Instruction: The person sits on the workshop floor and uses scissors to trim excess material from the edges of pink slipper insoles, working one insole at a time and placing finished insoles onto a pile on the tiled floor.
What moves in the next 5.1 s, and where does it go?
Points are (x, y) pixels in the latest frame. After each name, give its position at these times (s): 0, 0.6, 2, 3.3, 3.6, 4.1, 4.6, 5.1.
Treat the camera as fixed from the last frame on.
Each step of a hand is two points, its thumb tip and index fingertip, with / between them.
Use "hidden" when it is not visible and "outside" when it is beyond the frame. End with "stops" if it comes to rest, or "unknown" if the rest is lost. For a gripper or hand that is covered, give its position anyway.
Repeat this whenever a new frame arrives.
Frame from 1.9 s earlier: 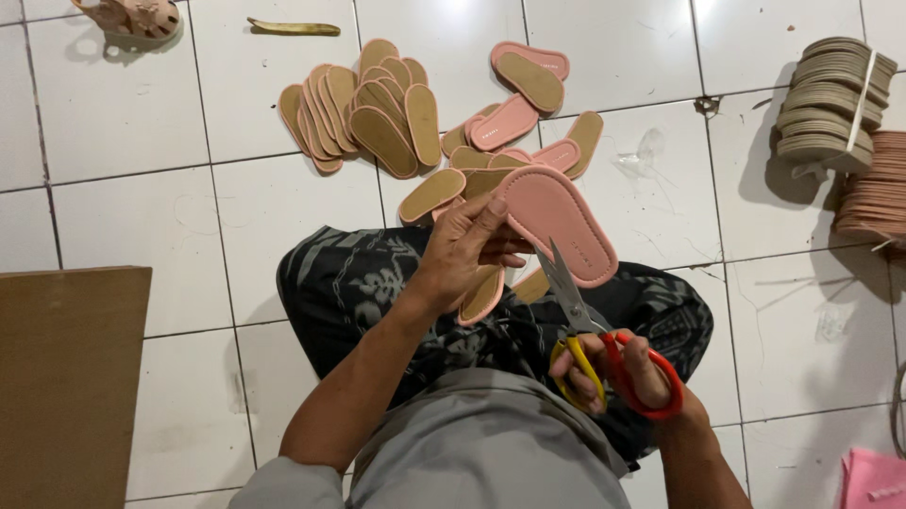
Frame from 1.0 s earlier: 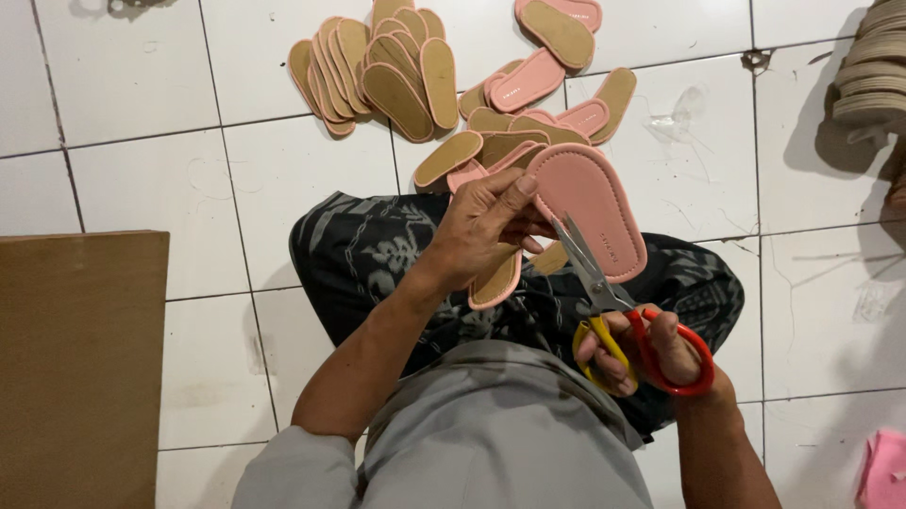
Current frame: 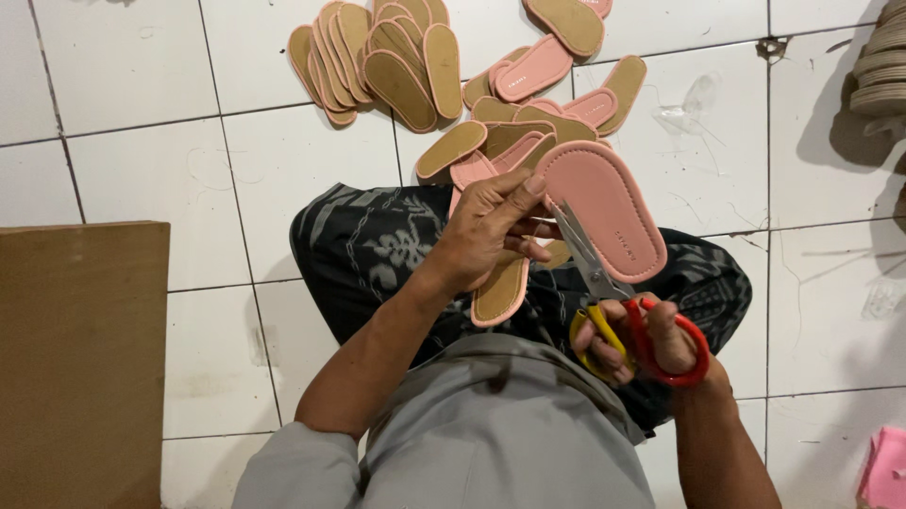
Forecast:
red and yellow scissors: (614, 300) (688, 246) (626, 290) (743, 235) (836, 268) (835, 234) (822, 238) (793, 211)
pink insole with tan back: (602, 209) (597, 213) (563, 217) (437, 83) (431, 74) (373, 49) (368, 57) (368, 57)
pink insole with tan back: (500, 290) (528, 286) (484, 287) (627, 244) (688, 254) (664, 233) (662, 238) (661, 204)
bunch of pink and tan insoles: (512, 136) (512, 136) (512, 136) (519, 143) (519, 128) (519, 128) (519, 121) (531, 112)
left hand: (532, 181)/(556, 201) (567, 227)/(579, 225) (547, 212)/(552, 219) (540, 147)/(553, 146) (482, 122)/(488, 85) (419, 90)/(437, 56) (497, 98)/(491, 64) (583, 183)/(614, 161)
right hand: (677, 301)/(584, 346) (637, 258)/(632, 276) (652, 299)/(602, 328) (682, 246)/(697, 226) (753, 282)/(771, 262) (742, 245)/(758, 231) (732, 258)/(739, 243) (756, 230)/(725, 218)

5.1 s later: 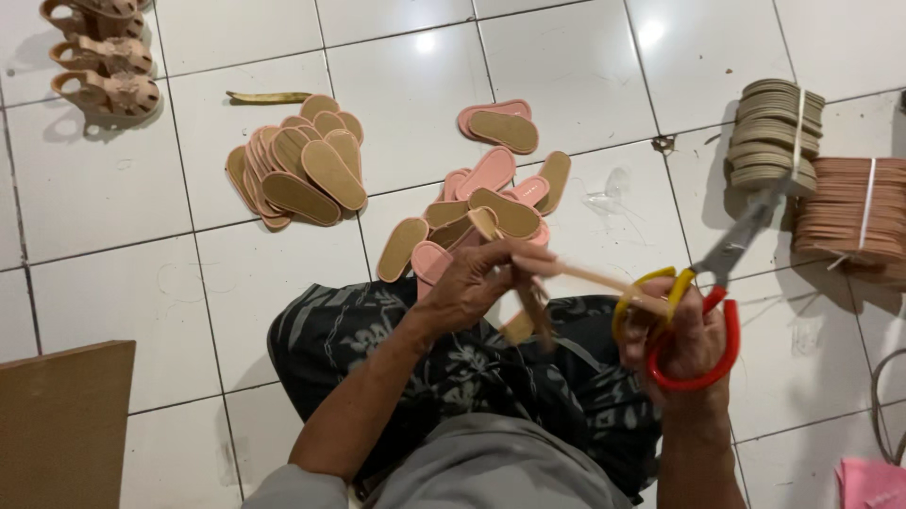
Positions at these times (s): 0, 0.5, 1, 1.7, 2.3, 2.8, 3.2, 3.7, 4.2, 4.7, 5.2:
red and yellow scissors: (705, 280) (733, 324) (616, 409) (610, 405) (611, 397) (582, 386) (582, 374) (662, 314) (600, 321) (603, 380) (593, 360)
pink insole with tan back: (602, 283) (603, 271) (562, 277) (563, 292) (568, 290) (570, 292) (571, 296) (557, 298) (536, 318) (526, 295) (527, 301)
pink insole with tan back: hidden (500, 373) (467, 367) (477, 370) (469, 371) (474, 384) (470, 383) (515, 377) (494, 386) (461, 373) (451, 381)
bunch of pink and tan insoles: (481, 223) (478, 250) (469, 240) stops
left hand: (534, 271)/(556, 250) (519, 283)/(560, 283) (498, 266)/(527, 280) (506, 271)/(533, 289) (503, 269)/(532, 282) (503, 277)/(521, 297) (502, 277)/(525, 293) (523, 313)/(540, 296) (519, 330)/(536, 308) (520, 291)/(521, 302) (521, 301)/(519, 309)
right hand: (680, 298)/(655, 289) (668, 322)/(665, 334) (668, 418)/(588, 441) (672, 406)/(583, 450) (661, 404)/(585, 438) (622, 391)/(564, 426) (633, 378)/(568, 428) (607, 334)/(600, 334) (589, 340)/(586, 364) (635, 393)/(584, 415) (611, 364)/(583, 396)

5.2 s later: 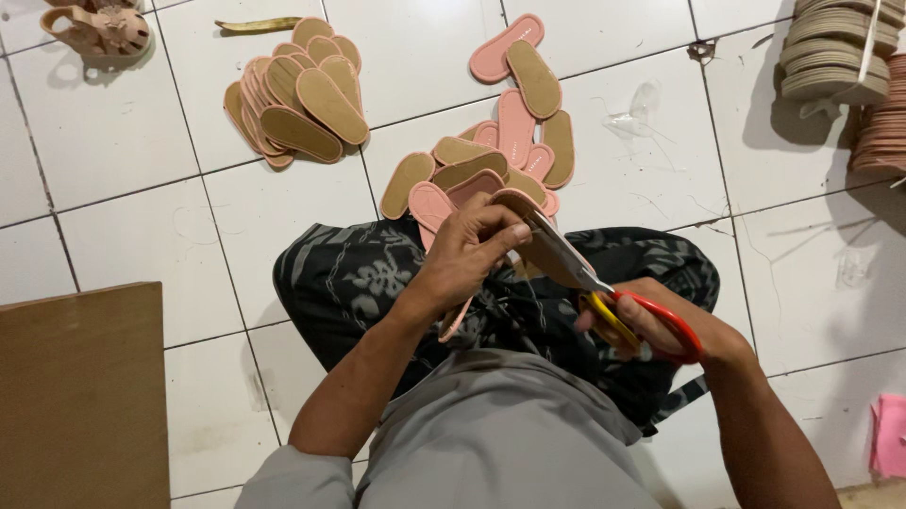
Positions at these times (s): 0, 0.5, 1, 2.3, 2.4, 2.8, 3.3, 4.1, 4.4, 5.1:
red and yellow scissors: (606, 293) (625, 234) (506, 211) (696, 215) (693, 221) (628, 297) (592, 312) (593, 309) (581, 307) (664, 226)
pink insole with tan back: (541, 238) (552, 217) (364, 79) stops
pink insole with tan back: (456, 314) (469, 298) (477, 260) (583, 194) (585, 197) (558, 190) (563, 204) (560, 205) (566, 208) (563, 215)
pink insole with tan back: hidden hidden hidden (552, 251) (555, 256) (474, 263) (491, 274) (494, 284) (475, 284) (491, 293)
bunch of pink and tan insoles: (478, 170) (478, 170) (478, 170) (456, 171) stops
left hand: (527, 231)/(527, 241) (502, 226)/(509, 231) (460, 188)/(470, 187) (493, 182)/(532, 188) (499, 189)/(533, 197) (485, 174)/(511, 194) (493, 183)/(518, 205) (489, 185)/(514, 198) (492, 188)/(516, 192) (521, 238)/(534, 223)
right hand: (624, 295)/(596, 330) (585, 251)/(590, 242) (485, 242)/(500, 227) (640, 224)/(638, 240) (637, 225)/(634, 237) (655, 317)/(594, 314) (650, 313)/(567, 357) (631, 315)/(573, 348) (616, 308)/(565, 345) (616, 242)/(605, 258)

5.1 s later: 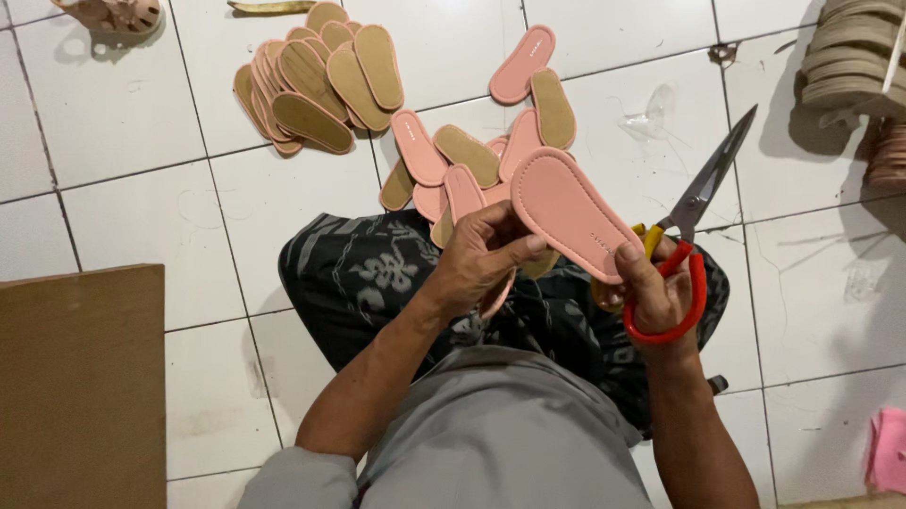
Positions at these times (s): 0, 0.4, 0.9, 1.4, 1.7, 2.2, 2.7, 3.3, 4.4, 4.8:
red and yellow scissors: (678, 232) (682, 243) (630, 252) (618, 301) (617, 281) (599, 220) (543, 232) (743, 280) (849, 182) (838, 210)
pink insole with tan back: (573, 215) (575, 230) (562, 236) (541, 224) (540, 223) (525, 206) (365, 98) (381, 90) (359, 84) (359, 84)
pink insole with tan back: (498, 291) (492, 293) (484, 294) (474, 288) (477, 285) (468, 267) (511, 239) (642, 279) (663, 184) (674, 193)
bunch of pink and tan insoles: (471, 170) (471, 170) (471, 170) (471, 170) (471, 170) (471, 170) (471, 170) (471, 170) (507, 180) (518, 219)
left hand: (532, 237)/(546, 222) (525, 244)/(538, 243) (530, 246)/(548, 232) (530, 208)/(530, 221) (518, 212)/(522, 222) (482, 205)/(495, 209) (499, 175)/(507, 174) (426, 124)/(431, 80) (456, 97)/(481, 125) (481, 85)/(511, 128)
right hand: (628, 245)/(615, 261) (646, 259)/(636, 281) (618, 263)/(612, 280) (646, 306)/(593, 332) (614, 287)/(594, 307) (563, 237)/(571, 235) (503, 278)/(521, 252) (689, 295)/(696, 287) (763, 190)/(747, 182) (755, 189)/(730, 214)

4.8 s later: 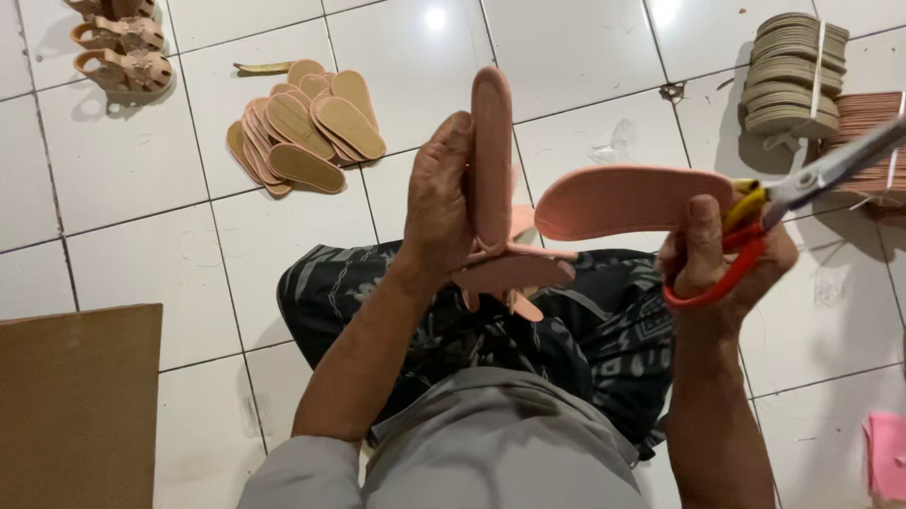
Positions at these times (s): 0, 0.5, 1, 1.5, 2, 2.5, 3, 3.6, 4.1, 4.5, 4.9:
red and yellow scissors: (772, 205) (795, 238) (718, 235) (604, 346) (603, 340) (597, 336) (584, 333) (578, 324) (641, 265) (641, 258) (622, 285)
pink insole with tan back: (634, 202) (639, 193) (598, 193) (560, 226) (561, 229) (561, 234) (559, 228) (558, 230) (563, 245) (561, 247) (539, 227)
pink insole with tan back: hidden hidden (578, 274) (497, 294) (485, 293) (486, 297) (484, 305) (488, 310) (492, 314) (490, 312) (472, 301)
bunch of pink and tan insoles: (498, 233) (517, 259) (508, 237) (485, 193) stops
left hand: (458, 117)/(487, 153) (473, 187)/(490, 232) (513, 196)/(553, 205) (500, 206)/(523, 219) (505, 208)/(529, 223) (502, 211)/(524, 229) (498, 209)/(520, 227) (501, 214)/(520, 234) (502, 220)/(529, 237) (528, 267)/(542, 265) (517, 229)/(525, 235)
right hand: (700, 192)/(685, 218) (717, 214)/(692, 226) (658, 224)/(646, 236) (650, 349)/(574, 376) (653, 338)/(578, 385) (656, 334)/(571, 385) (614, 335)/(569, 373) (618, 325)/(561, 369) (611, 286)/(607, 295) (614, 278)/(605, 306) (626, 306)/(581, 309)

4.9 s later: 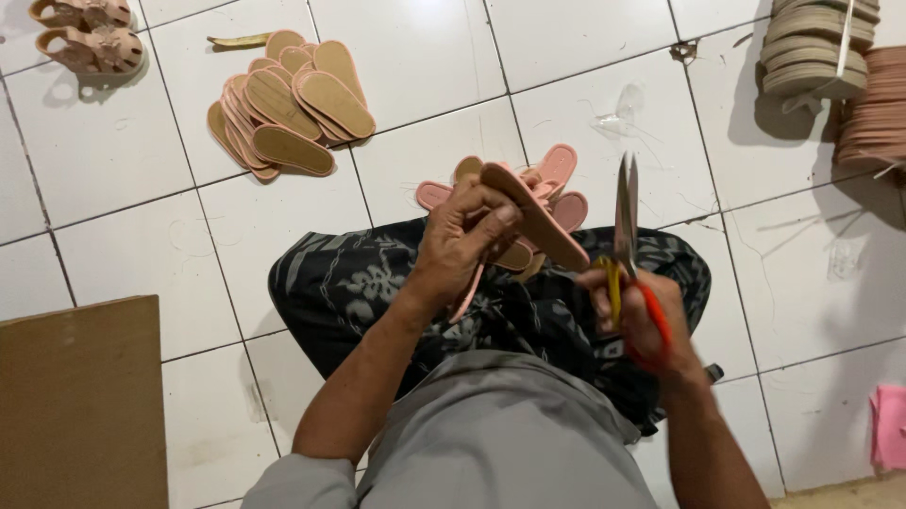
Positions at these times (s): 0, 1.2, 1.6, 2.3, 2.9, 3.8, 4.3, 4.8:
red and yellow scissors: (626, 269) (506, 216) (625, 208) (746, 193) (650, 237) (660, 246) (646, 236) (648, 240)
pink insole with tan back: (535, 216) (360, 120) stops
pink insole with tan back: (469, 290) (456, 261) (524, 248) (610, 185) (558, 212) (569, 231) (567, 226) (559, 226)
pink insole with tan back: hidden hidden hidden (490, 186) (505, 135) (456, 145) (438, 212) (455, 220)
bunch of pink and tan insoles: (521, 198) (521, 198) (521, 198) (509, 241) (496, 235) (484, 232) (503, 207) (505, 204)
left hand: (514, 213)/(523, 219) (448, 193)/(460, 189) (487, 223)/(500, 203) (474, 190)/(484, 174) (455, 136)/(468, 125) (399, 133)/(417, 129) (394, 147)/(425, 161) (438, 166)/(455, 150)
right hand: (630, 291)/(583, 292) (473, 257)/(490, 229) (580, 241)/(588, 226) (674, 199)/(672, 210) (609, 250)/(613, 247) (617, 268)/(602, 263) (625, 253)/(604, 256) (616, 261)/(593, 261)

